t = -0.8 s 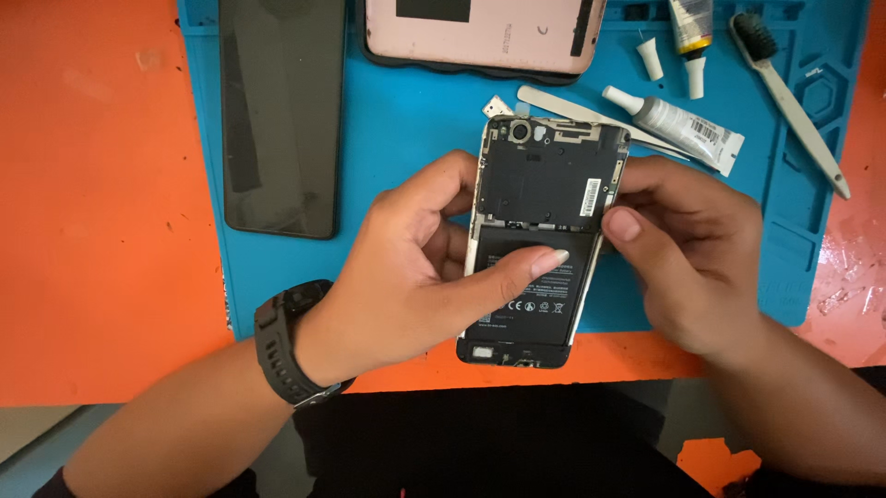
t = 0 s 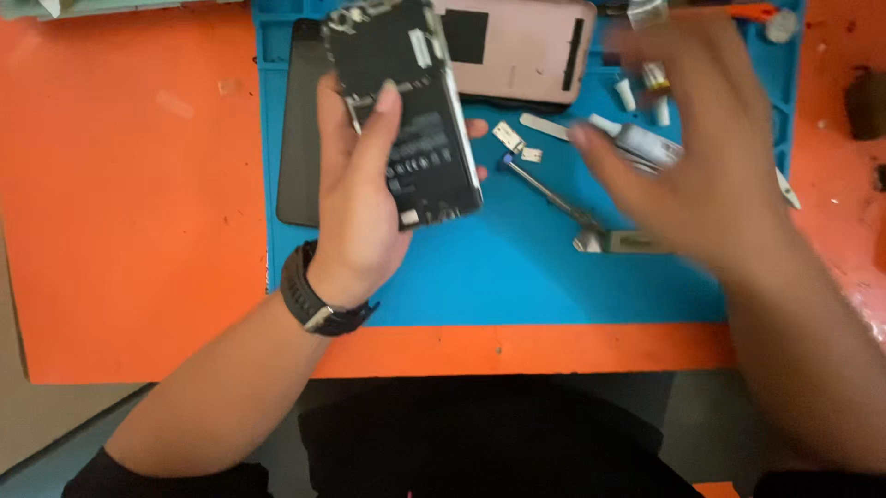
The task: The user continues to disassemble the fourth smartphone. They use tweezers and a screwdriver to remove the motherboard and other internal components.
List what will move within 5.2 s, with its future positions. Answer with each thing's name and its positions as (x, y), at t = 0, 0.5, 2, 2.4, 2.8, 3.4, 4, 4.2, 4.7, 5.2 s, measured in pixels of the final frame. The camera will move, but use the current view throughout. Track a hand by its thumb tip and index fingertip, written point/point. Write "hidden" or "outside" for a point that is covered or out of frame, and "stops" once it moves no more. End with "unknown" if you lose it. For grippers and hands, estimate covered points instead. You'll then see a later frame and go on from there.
opened smartphone with black internals: (403, 113) (410, 120) hidden (542, 93) (581, 125) (535, 140) (514, 164) (523, 157) (547, 140) hidden
pink phone back cover: (509, 50) (507, 57) (527, 186) (553, 96) (585, 138) (539, 145) (520, 161) (517, 152) (544, 147) (564, 125)
left hand: (390, 100)/(390, 67) (413, 121)/(403, 81) (476, 171)/(528, 123) (458, 158)/(483, 106) (479, 194)/(508, 114) (440, 140)/(480, 102) (482, 168)/(468, 115) (442, 139)/(482, 105) (431, 143)/(489, 91) (414, 141)/(476, 110)
right hand: (569, 128)/(606, 46) (545, 83)/(585, 1) (606, 118)/(564, 83) (636, 93)/(645, 46) (661, 131)/(650, 60) (587, 191)/(627, 76) (569, 230)/(569, 94) (556, 199)/(584, 82) (638, 130)/(615, 124) (710, 127)/(668, 132)

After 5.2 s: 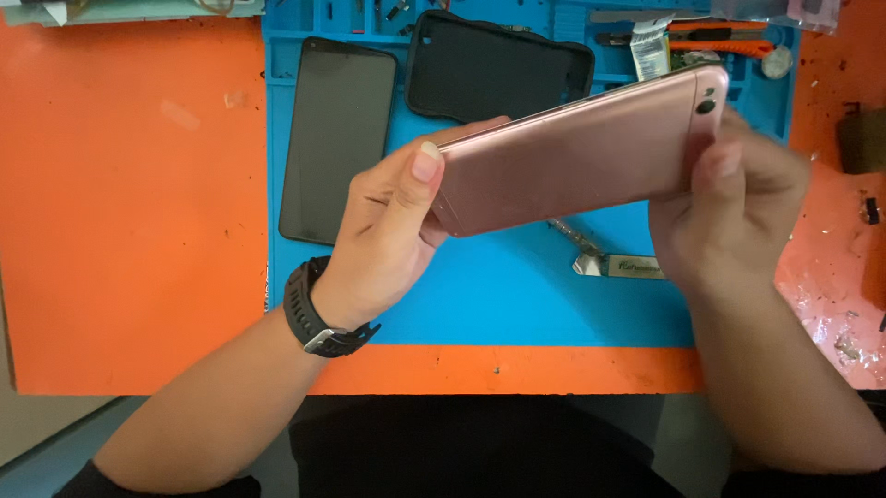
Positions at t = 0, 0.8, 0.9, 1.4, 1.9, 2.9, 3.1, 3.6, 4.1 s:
opened smartphone with black internals: hidden hidden hidden hidden hidden (587, 204) (580, 213) (567, 249) (569, 209)
pink phone back cover: (576, 152) (653, 115) (610, 85) (598, 93) (673, 141) (587, 242) (580, 251) (566, 282) (576, 245)
left hand: (425, 164)/(487, 131) (499, 202)/(535, 147) (493, 193)/(528, 146) (490, 186)/(512, 136) (516, 219)/(543, 179) (515, 233)/(537, 208) (528, 261)/(523, 199) (534, 288)/(535, 239) (518, 225)/(541, 202)
right hand: (721, 159)/(678, 160) (606, 208)/(612, 176) (535, 221)/(542, 173) (580, 210)/(585, 195) (801, 138)/(698, 116) (575, 240)/(574, 220) (597, 255)/(594, 217) (601, 283)/(596, 256) (578, 304)/(607, 215)

